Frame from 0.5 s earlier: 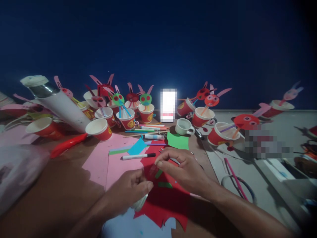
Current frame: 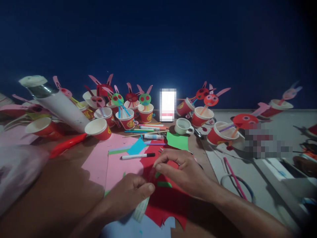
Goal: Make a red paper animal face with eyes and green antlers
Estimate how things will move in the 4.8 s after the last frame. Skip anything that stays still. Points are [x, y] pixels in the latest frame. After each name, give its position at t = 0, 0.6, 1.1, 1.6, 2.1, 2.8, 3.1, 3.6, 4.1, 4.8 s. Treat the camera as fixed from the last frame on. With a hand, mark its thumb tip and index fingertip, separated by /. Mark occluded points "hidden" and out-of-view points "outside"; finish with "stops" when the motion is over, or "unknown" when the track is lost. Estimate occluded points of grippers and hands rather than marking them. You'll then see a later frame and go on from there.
small roll of clear tape: [141, 208] [152, 190] [156, 191] [158, 190] [154, 181] [151, 174] [148, 178] [145, 178] [139, 178] [145, 182]
black-handled scissors: hidden [166, 153] [166, 153] [166, 153] [174, 158] [182, 163] [182, 163] [186, 169] [177, 179] [174, 180]
right hand: [159, 165]/[156, 170] [160, 171]/[157, 176] [163, 175]/[158, 179] [165, 186]/[159, 188] [163, 172]/[151, 161] [195, 170]/[191, 165] [194, 172]/[190, 164] [203, 180]/[185, 167] [199, 189]/[180, 177] [194, 190]/[180, 182]

